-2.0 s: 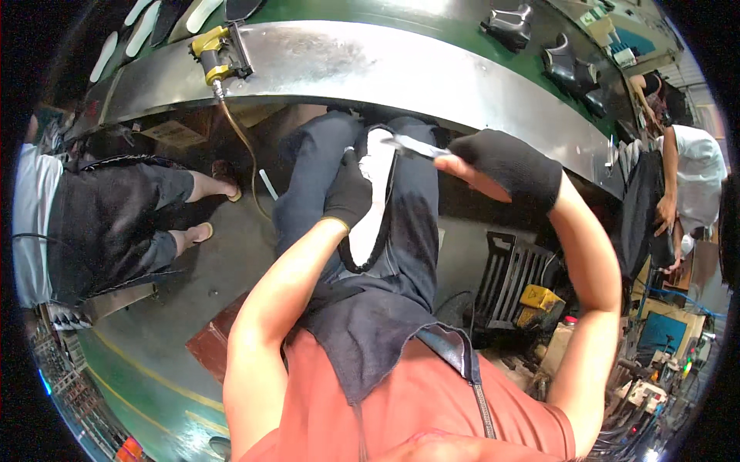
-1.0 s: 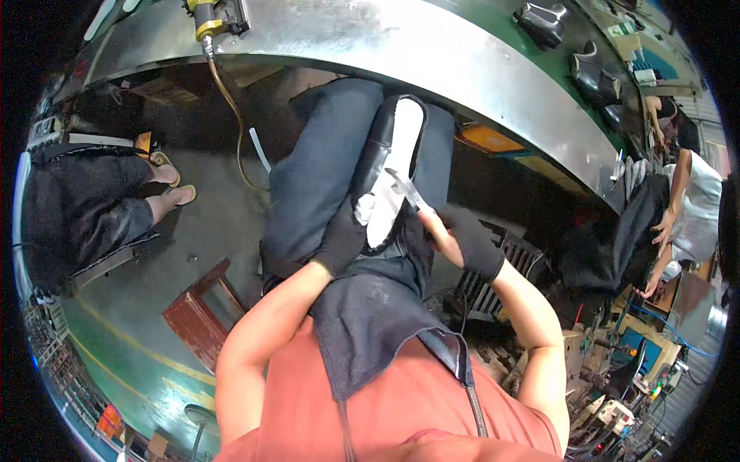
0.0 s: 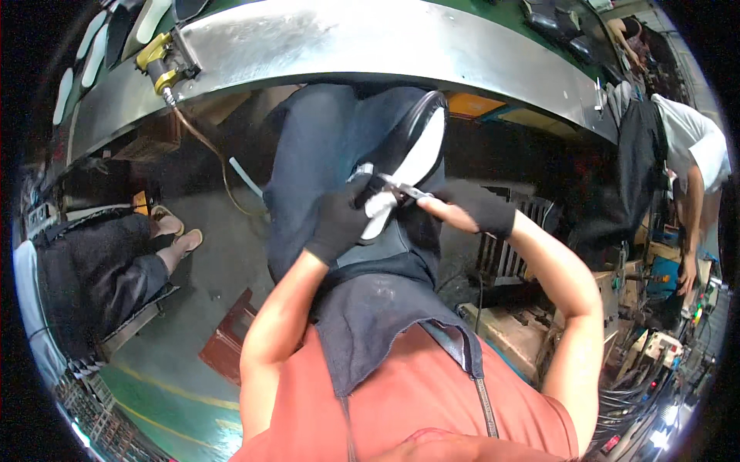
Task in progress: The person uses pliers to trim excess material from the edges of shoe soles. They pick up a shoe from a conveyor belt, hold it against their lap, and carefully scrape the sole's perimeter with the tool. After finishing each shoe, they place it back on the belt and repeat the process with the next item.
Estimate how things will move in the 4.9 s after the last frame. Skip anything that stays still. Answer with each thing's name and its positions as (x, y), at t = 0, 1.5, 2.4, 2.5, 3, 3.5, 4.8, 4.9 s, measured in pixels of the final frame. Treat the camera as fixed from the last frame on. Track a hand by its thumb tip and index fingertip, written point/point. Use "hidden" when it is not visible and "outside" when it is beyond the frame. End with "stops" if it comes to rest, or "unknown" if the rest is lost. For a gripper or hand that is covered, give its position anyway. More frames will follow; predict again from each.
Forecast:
metal lasting pliers: (407, 189) (408, 170) (411, 189) (429, 198) (439, 192) (407, 170) (375, 174) (376, 165)
black ankle boot with white insole: (407, 164) (380, 159) (381, 164) (381, 165) (374, 158) outside outside outside
left hand: (381, 201)/(367, 172) (356, 155)/(352, 134) (372, 189)/(351, 138) (377, 187)/(348, 140) (382, 198)/(355, 132) outside (304, 197)/(309, 207) (306, 189)/(312, 195)
right hand: (424, 208)/(433, 211) (414, 187)/(429, 178) (427, 204)/(438, 197) (439, 215)/(444, 213) (452, 206)/(461, 206) (410, 172)/(396, 186) (383, 166)/(363, 192) (383, 156)/(366, 184)

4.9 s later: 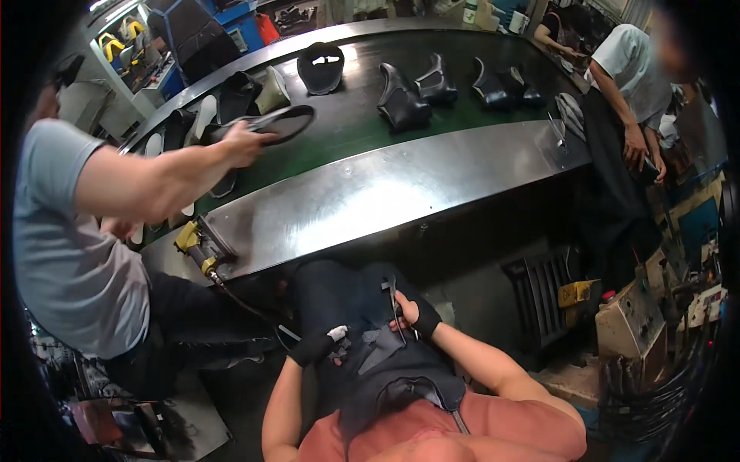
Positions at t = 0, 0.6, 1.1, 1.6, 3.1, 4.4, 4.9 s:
metal lasting pliers: (393, 298) (395, 298) (392, 288) (402, 282) (366, 355) (407, 348) (397, 268)
black ankle boot with white insole: (268, 126) (268, 126) (291, 123) (312, 336) (348, 347) (342, 351) (353, 319)
left hand: (343, 332)/(350, 334) (322, 229)/(314, 210) (261, 153)/(261, 155) (300, 362)/(286, 319) (360, 363)/(355, 353) (339, 321)/(346, 307) (368, 322)/(345, 305)
right hand: (396, 290)/(390, 314) (401, 295)/(396, 316) (394, 281)/(386, 300) (409, 287)/(390, 306) (377, 392)/(368, 352) (393, 378)/(392, 344) (406, 288)/(407, 289)

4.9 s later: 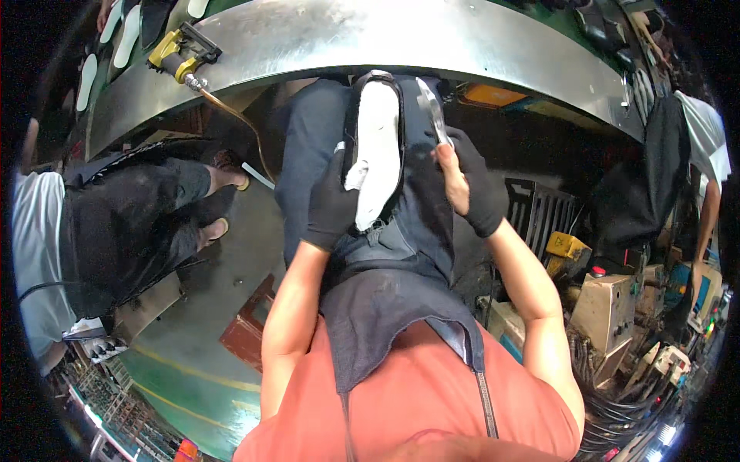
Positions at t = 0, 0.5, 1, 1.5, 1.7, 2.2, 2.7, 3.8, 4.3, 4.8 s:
metal lasting pliers: (436, 115) (409, 142) (417, 147) (409, 164) (420, 164) (410, 146) (440, 190) (429, 186) (444, 138) (437, 138)
black ankle boot with white insole: (375, 152) (396, 154) (397, 144) (392, 152) (397, 152) (401, 149) (397, 137) (376, 154) stops
left hand: (368, 175)/(343, 147) (382, 179)/(373, 158) (377, 130)/(354, 110) (363, 200)/(358, 177) (360, 183)/(370, 181) (385, 212)/(352, 176) (364, 175)/(338, 144) (370, 147)/(370, 126) (355, 130)/(369, 123) (378, 186)/(373, 158)
right hand: (442, 145)/(435, 147) (425, 152)/(454, 162) (430, 148)/(445, 172) (420, 175)/(433, 179) (430, 174)/(444, 195) (425, 162)/(443, 174) (453, 208)/(448, 226) (443, 203)/(455, 205) (456, 155)/(470, 171) (449, 159)/(446, 180)

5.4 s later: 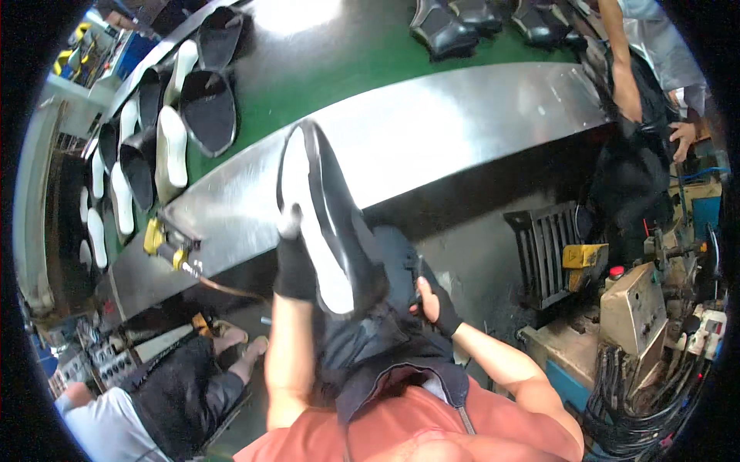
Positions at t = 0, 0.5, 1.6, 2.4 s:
metal lasting pliers: (416, 277) (408, 254) (427, 249) (433, 249)
black ankle boot with white insole: (326, 222) (374, 20) stops
left hand: (293, 200)/(320, 189) (349, 284)/(357, 276) (289, 318)/(284, 318) (283, 365)/(272, 359)
right hand: (421, 277)/(412, 280) (413, 254)/(410, 279) (433, 258)/(437, 281) (442, 252)/(438, 272)

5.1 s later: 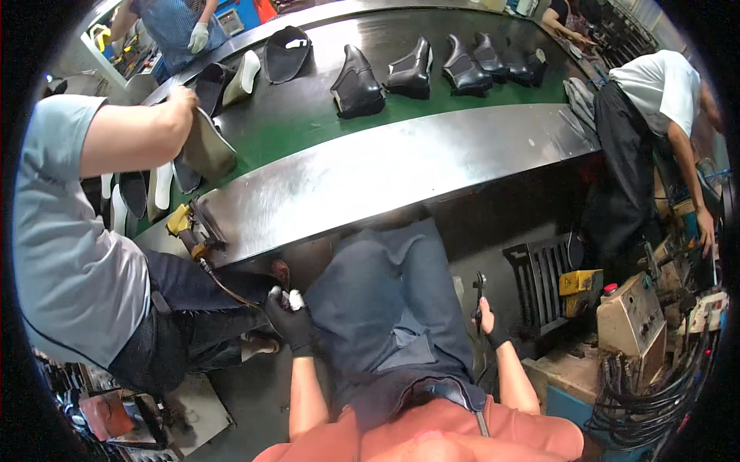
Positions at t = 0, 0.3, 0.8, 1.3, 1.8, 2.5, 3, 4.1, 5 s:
metal lasting pliers: (480, 295) (448, 291) (423, 291) (424, 283) (440, 250) (376, 258) (354, 317) (409, 331) (390, 283)
black ankle boot with white insole: (356, 85) (356, 85) (360, 77) (358, 92) (344, 293) (374, 308) (362, 327) (363, 314) (374, 290)
left hand: (296, 293)/(283, 289) (375, 192)/(344, 166) (383, 93)/(342, 87) (333, 124)/(320, 107) (335, 317)/(322, 265) (364, 327)/(354, 300) (353, 344)/(352, 332) (343, 290)/(369, 285) (382, 303)/(361, 283)
right hand: (483, 298)/(472, 310) (458, 299)/(440, 327) (430, 302)/(417, 322) (434, 290)/(415, 311) (444, 264)/(427, 282) (376, 307)/(372, 273) (370, 353)/(356, 317) (399, 335)/(400, 308) (399, 290)/(418, 286)

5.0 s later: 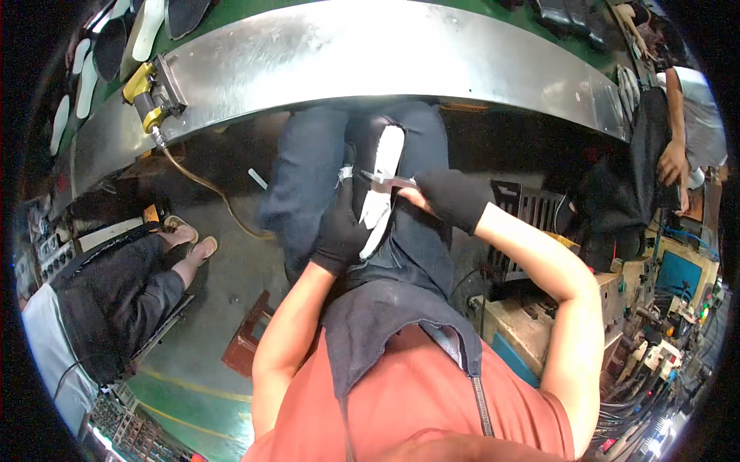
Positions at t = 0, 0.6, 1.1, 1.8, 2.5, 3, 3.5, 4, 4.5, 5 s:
metal lasting pliers: (393, 181) (393, 197) (413, 208) (463, 223) (407, 204) (429, 195) (402, 205) (421, 206) (444, 229) (442, 217)
black ankle boot with white insole: (376, 187) (378, 193) (390, 190) (402, 172) (397, 169) (392, 169) (397, 167) (382, 164) (397, 180) (395, 183)
left hand: (377, 203)/(354, 172) (372, 203)/(353, 169) (377, 219)/(365, 195) (391, 194)/(361, 151) (391, 211)/(365, 166) (373, 162)/(360, 154) (390, 223)/(367, 180) (377, 174)/(348, 146) (385, 170)/(371, 149) (396, 214)/(381, 165)
right hand: (406, 194)/(425, 193) (401, 212)/(410, 203) (428, 227)/(441, 226) (469, 245)/(463, 267) (422, 214)/(443, 205) (442, 214)/(450, 229) (413, 218)/(434, 213) (431, 223)/(447, 222) (452, 246)/(461, 247) (455, 235)/(458, 240)

